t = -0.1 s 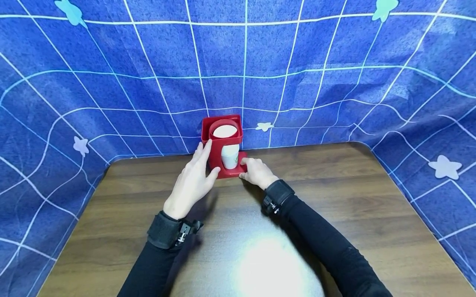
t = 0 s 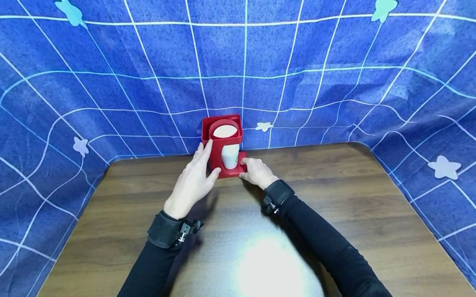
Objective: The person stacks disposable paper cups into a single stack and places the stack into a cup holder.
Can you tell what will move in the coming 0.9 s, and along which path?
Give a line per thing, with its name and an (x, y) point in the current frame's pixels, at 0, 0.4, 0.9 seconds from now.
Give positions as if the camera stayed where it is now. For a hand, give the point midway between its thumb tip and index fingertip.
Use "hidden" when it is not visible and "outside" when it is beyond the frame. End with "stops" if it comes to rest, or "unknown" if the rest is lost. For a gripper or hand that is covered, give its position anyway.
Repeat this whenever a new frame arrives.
left hand: (210, 155) (210, 156) (211, 166)

